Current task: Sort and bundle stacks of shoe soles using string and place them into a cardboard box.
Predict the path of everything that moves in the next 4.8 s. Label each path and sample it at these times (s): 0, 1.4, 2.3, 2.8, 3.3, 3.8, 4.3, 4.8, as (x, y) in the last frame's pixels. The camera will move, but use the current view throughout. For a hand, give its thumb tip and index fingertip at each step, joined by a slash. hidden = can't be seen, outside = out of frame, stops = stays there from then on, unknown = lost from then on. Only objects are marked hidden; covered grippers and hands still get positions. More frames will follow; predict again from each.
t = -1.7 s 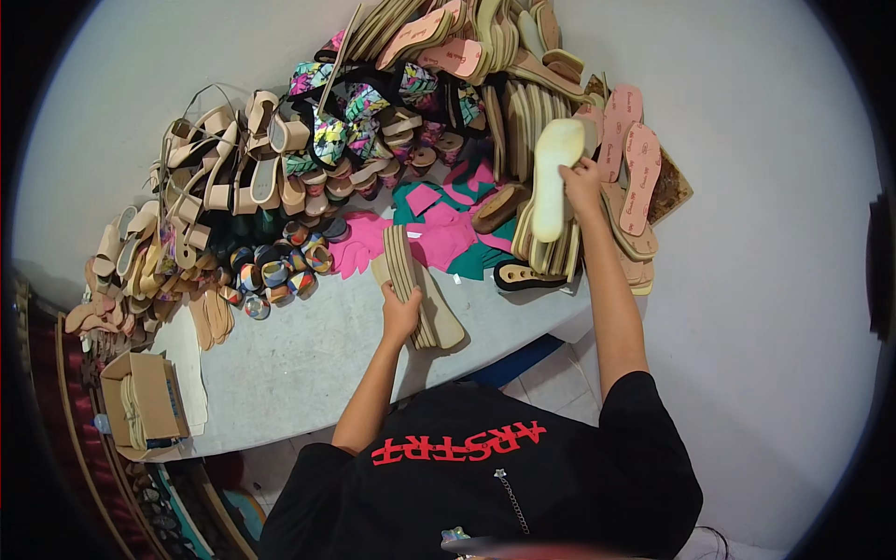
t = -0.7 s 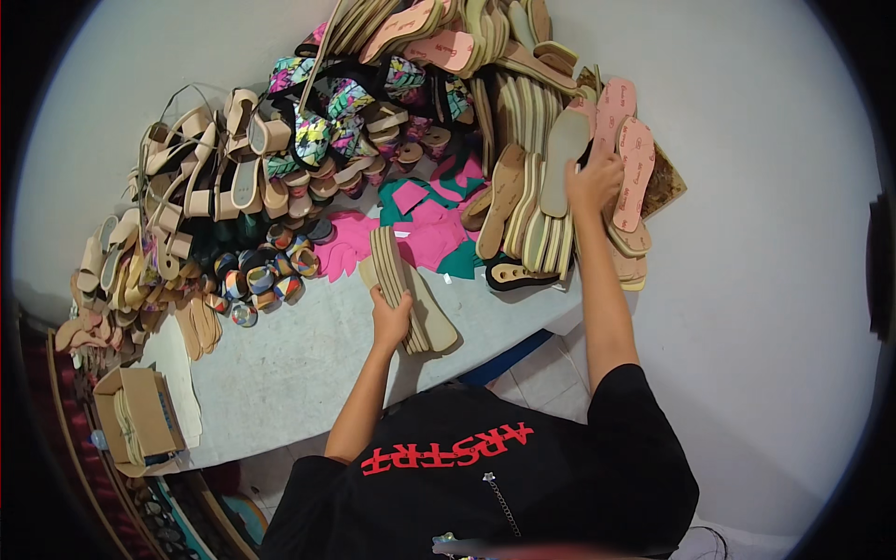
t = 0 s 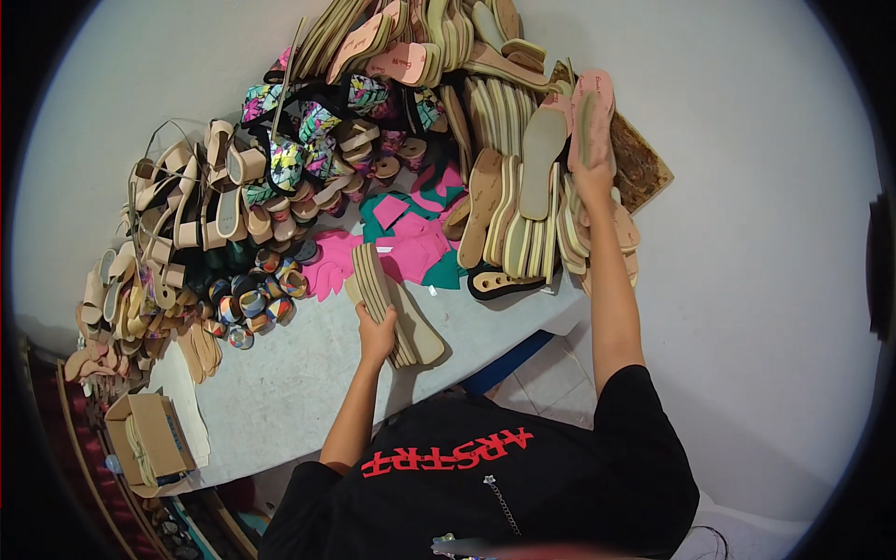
stack of beige soles: (378, 301) (356, 312) (337, 338) stops
bunch of pink and beige soles: (592, 129) (413, 253) (361, 332) (359, 328) (372, 327) stops
left hand: (391, 309)/(368, 300) (365, 323)/(354, 312) (342, 337)/(328, 336) (346, 336)/(329, 334) (345, 336)/(329, 336) (346, 338)/(333, 339) (345, 336)/(315, 325) (343, 336)/(314, 324)
right hand: (576, 161)/(601, 160) (417, 282)/(417, 254) (351, 355)/(367, 324) (352, 353)/(366, 324) (365, 347)/(378, 323) (369, 350)/(370, 338) (354, 347)/(373, 325) (358, 353)/(372, 330)

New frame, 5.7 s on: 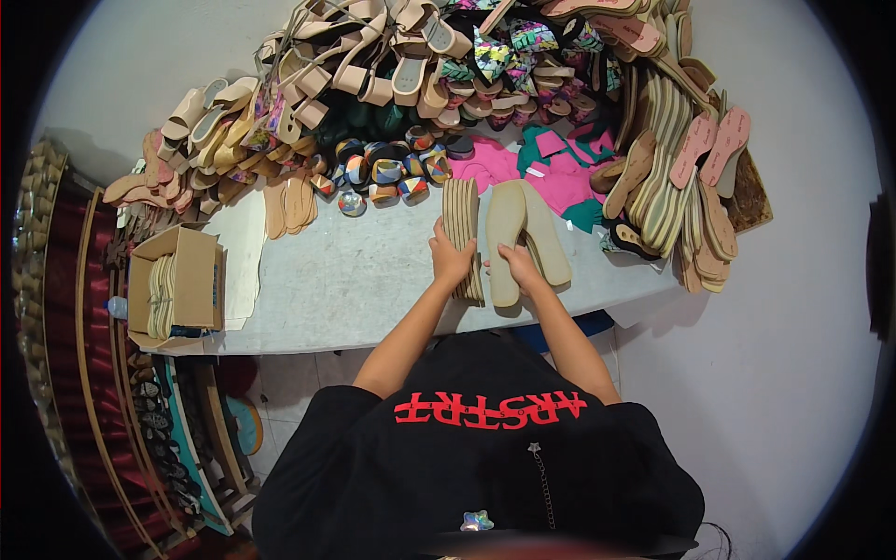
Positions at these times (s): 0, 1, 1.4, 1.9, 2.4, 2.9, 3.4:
bunch of pink and beige soles: (505, 241) (481, 238) (532, 219) (537, 214) (500, 233) (481, 236) hidden
right hand: (497, 245)/(493, 247) (481, 248)/(485, 236) (534, 231)/(529, 221) (543, 227)/(550, 212) (504, 249)/(514, 236) (476, 255)/(481, 239) (475, 251)/(481, 228)

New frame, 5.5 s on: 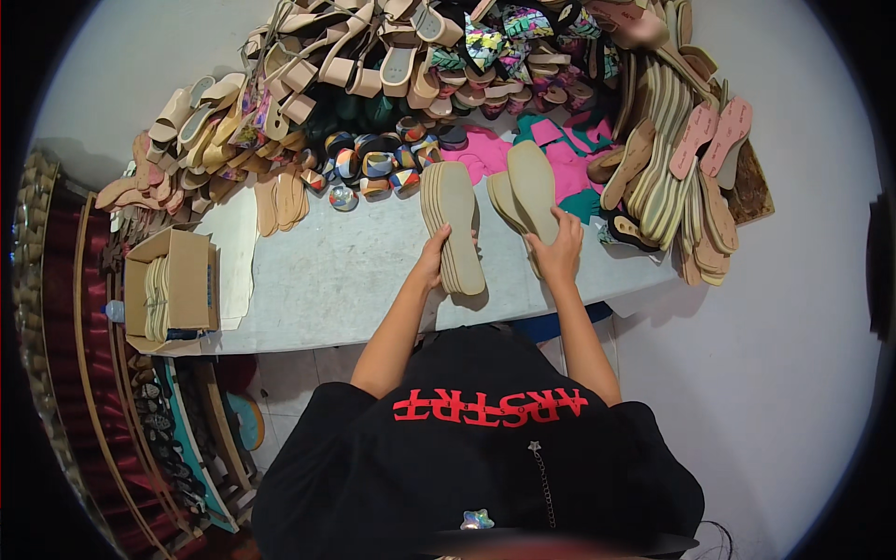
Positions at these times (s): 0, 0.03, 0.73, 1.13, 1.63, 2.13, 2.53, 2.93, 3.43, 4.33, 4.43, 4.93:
bunch of pink and beige soles: (727, 136) (727, 136) (727, 136) (727, 136) (727, 136) (735, 135) (726, 134) (743, 144) (740, 129) (708, 124) (707, 124) (723, 125)
single beige sole: (535, 193) (534, 192) (535, 224) stops
left hand: (447, 223)/(471, 230) (448, 224)/(471, 230) (472, 238)/(475, 234) (476, 239)/(473, 235) (479, 239)/(438, 217) (477, 239)/(442, 211) (473, 241)/(436, 214) stops
right hand: (531, 239)/(556, 211) (527, 237)/(552, 210) (474, 246)/(482, 226) (467, 260)/(478, 233) (476, 269)/(488, 238) (708, 156)/(723, 160) (703, 151)/(724, 160) (722, 164)/(738, 171) (724, 153)/(736, 157) (682, 131)/(713, 137) (685, 135)/(712, 139) (697, 136)/(715, 139)

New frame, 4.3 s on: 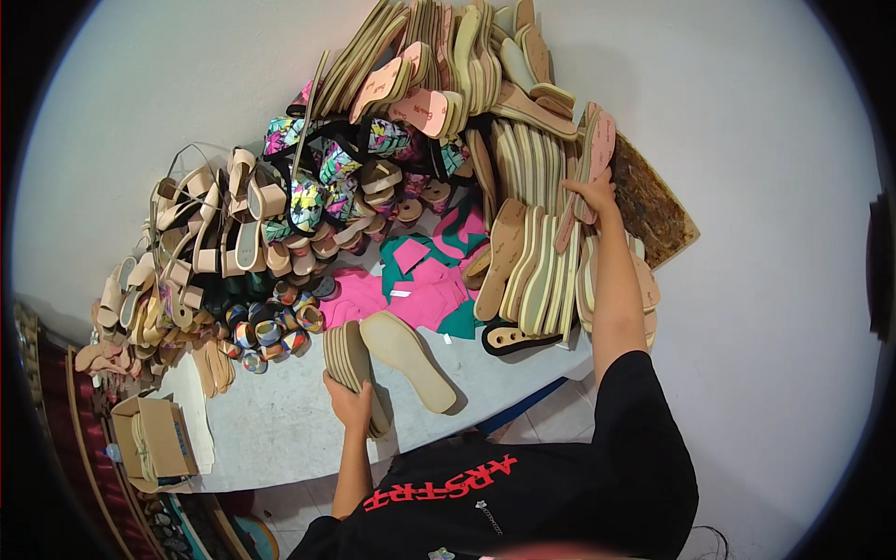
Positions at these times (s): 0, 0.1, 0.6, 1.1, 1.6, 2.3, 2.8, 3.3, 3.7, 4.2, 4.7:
stack of beige soles: (353, 374) (352, 375) (352, 374) (353, 374) (359, 374) (328, 383) stops
bunch of pink and beige soles: (594, 161) (594, 161) (611, 155) (617, 147) (470, 268) (394, 352) (352, 365) (393, 336) (411, 321) (341, 342) (334, 356)
left hand: (365, 385)/(325, 370) (366, 384)/(326, 370) (365, 385)/(325, 369) (365, 383)/(327, 368) (376, 389)/(335, 363) (343, 395)/(305, 372) (333, 402)/(295, 378) (339, 400)/(299, 376) stops
right hand: (564, 185)/(608, 170) (570, 187)/(608, 172) (583, 183)/(610, 173) (599, 158)/(618, 144) (461, 306)/(466, 270) (404, 358)/(415, 334) (374, 383)/(382, 354) (405, 349)/(412, 318) (428, 340)/(443, 311) (371, 369)/(385, 344) (370, 383)/(374, 361)

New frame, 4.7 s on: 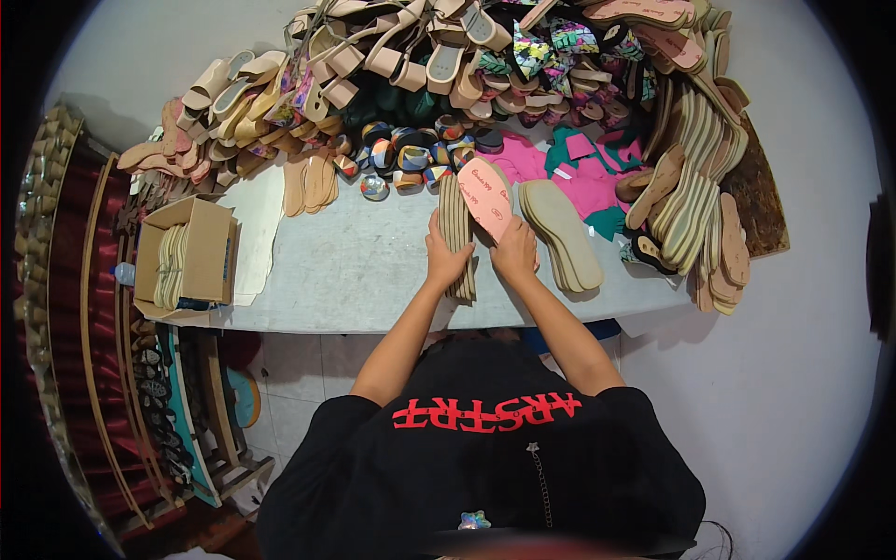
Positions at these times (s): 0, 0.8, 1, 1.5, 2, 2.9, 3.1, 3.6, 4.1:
bunch of pink and beige soles: (489, 203) (490, 229) (513, 230) (550, 211) (501, 233) (490, 228) (525, 218) (563, 224) (564, 230)
right hand: (497, 248)/(515, 226) (479, 261)/(486, 243) (511, 252)/(514, 236) (545, 238)/(563, 214) (494, 247)/(509, 234) (484, 250)/(493, 237) (525, 237)/(525, 228) (575, 227)/(589, 209) (490, 231)/(492, 233)

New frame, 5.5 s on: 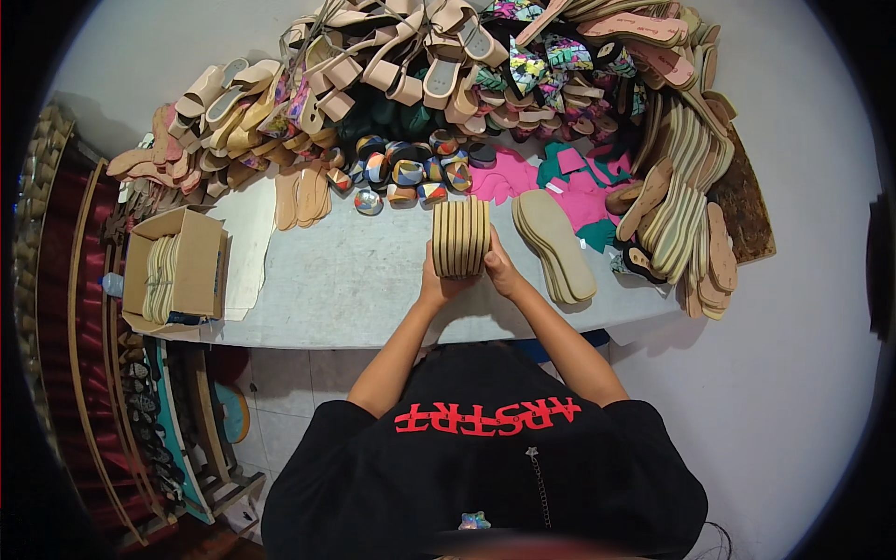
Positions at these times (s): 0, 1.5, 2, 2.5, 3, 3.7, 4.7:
stack of beige soles: (461, 238) (475, 236) (473, 236) (479, 235) (485, 239) (481, 236) (473, 242)
left hand: (478, 272)/(457, 243) (492, 237)/(475, 183) (491, 249)/(468, 198) (496, 249)/(483, 211) (500, 254)/(487, 215) (480, 283)/(464, 238) (484, 271)/(449, 243)
right hand: (489, 256)/(475, 219) (452, 280)/(472, 236) (451, 277)/(473, 237) (486, 267)/(483, 224) (497, 207)/(483, 212) (511, 225)/(479, 229) (555, 246)/(561, 243)

